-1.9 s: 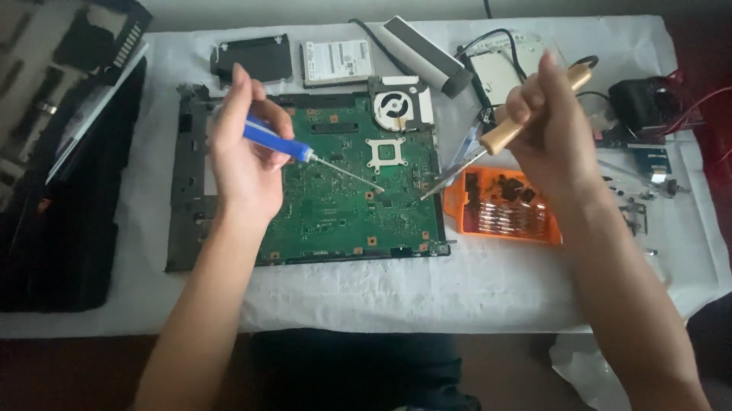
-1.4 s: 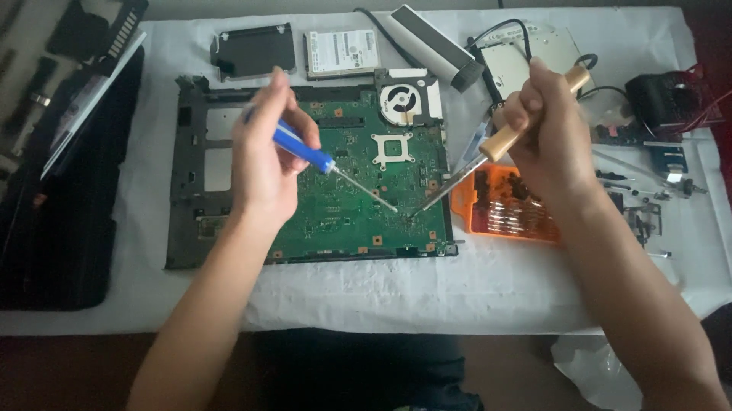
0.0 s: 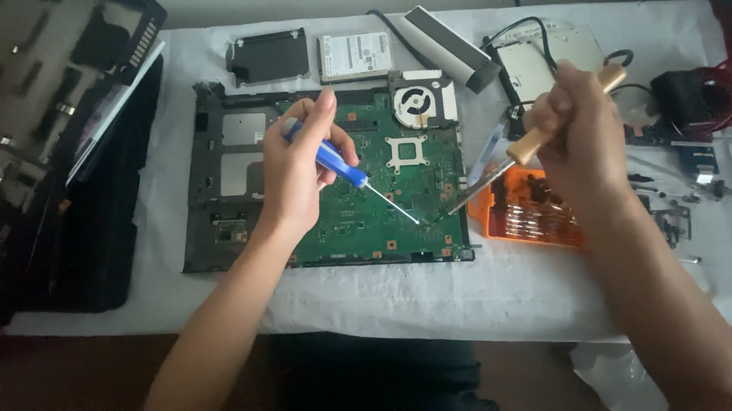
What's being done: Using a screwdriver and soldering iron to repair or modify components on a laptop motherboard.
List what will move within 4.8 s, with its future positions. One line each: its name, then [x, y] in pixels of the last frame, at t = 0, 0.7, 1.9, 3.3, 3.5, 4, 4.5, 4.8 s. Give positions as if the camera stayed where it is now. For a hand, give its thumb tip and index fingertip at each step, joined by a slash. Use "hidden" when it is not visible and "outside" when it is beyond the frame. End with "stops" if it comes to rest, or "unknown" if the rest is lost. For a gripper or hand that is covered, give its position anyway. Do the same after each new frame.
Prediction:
wooden-handled soldering iron: [524, 150] [517, 155] [512, 161] [523, 152] [523, 153] [522, 153] [517, 156] [516, 157]
right hand: [558, 68]/[570, 108] [545, 78]/[558, 116] [545, 81]/[555, 124] [563, 74]/[569, 117] [561, 76]/[569, 119] [559, 75]/[566, 119] stops

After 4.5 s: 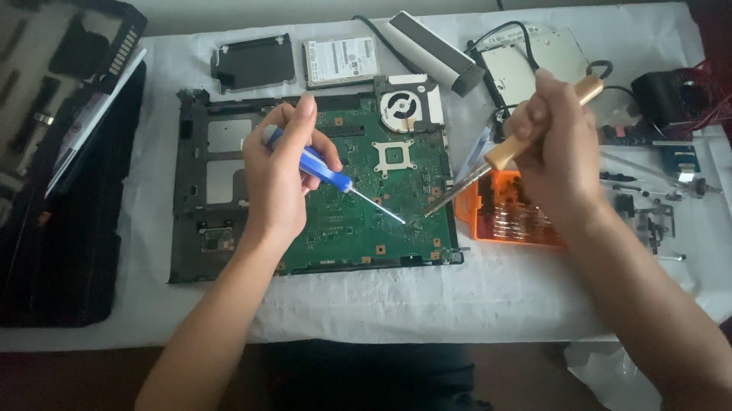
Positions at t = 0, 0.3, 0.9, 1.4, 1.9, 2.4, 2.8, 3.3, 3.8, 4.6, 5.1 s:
right hand: [539, 76]/[543, 118] [540, 77]/[546, 119] [543, 76]/[548, 117] [540, 77]/[546, 118] [543, 74]/[550, 116] [542, 75]/[548, 118] [545, 75]/[550, 118] [544, 76]/[552, 120] [551, 73]/[559, 115] [545, 75]/[551, 117] [543, 77]/[546, 117]

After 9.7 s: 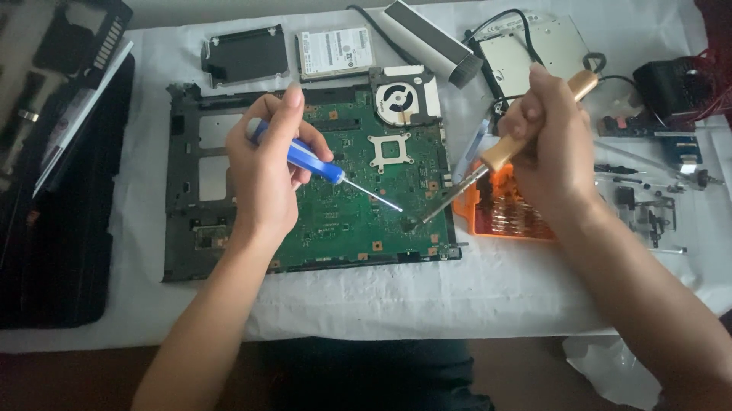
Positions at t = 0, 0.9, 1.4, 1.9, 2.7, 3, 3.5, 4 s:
right hand: [535, 71]/[539, 117] [542, 68]/[547, 114] [542, 70]/[545, 115] [540, 72]/[541, 118] [547, 68]/[550, 111] stops

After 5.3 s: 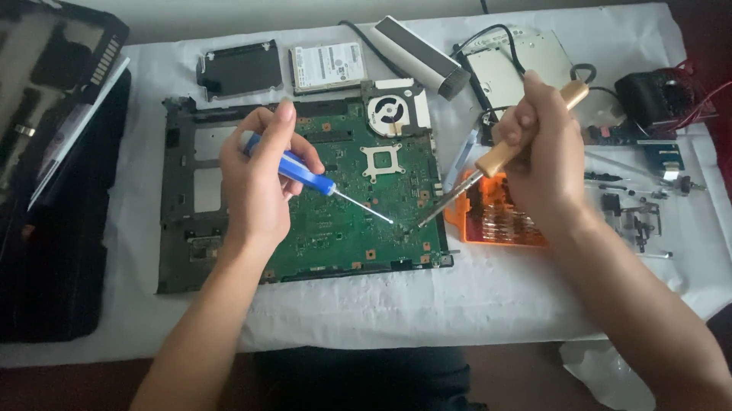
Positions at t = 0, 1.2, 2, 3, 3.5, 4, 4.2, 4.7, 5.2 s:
left hand: [288, 108]/[287, 150] [308, 116]/[303, 158] [287, 110]/[287, 154] [289, 107]/[292, 152] [290, 110]/[288, 154] [293, 111]/[292, 154] [290, 112]/[289, 156] stops

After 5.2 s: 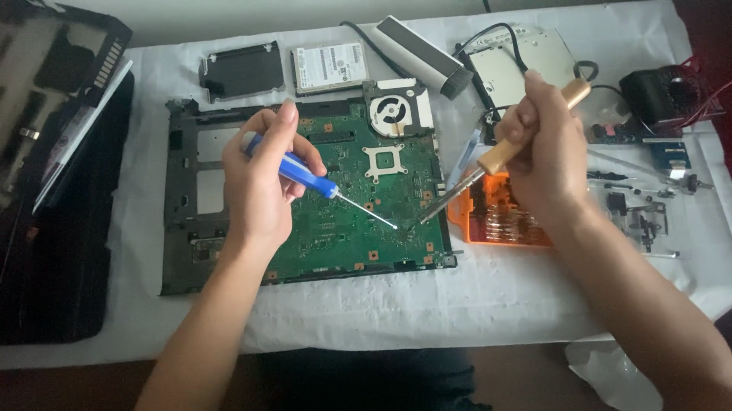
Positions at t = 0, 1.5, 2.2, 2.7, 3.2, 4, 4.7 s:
left hand: [291, 109]/[288, 152] [294, 111]/[293, 153] [305, 115]/[300, 162] stops
right hand: [528, 76]/[533, 120] [531, 80]/[540, 126] [543, 80]/[550, 124] stops

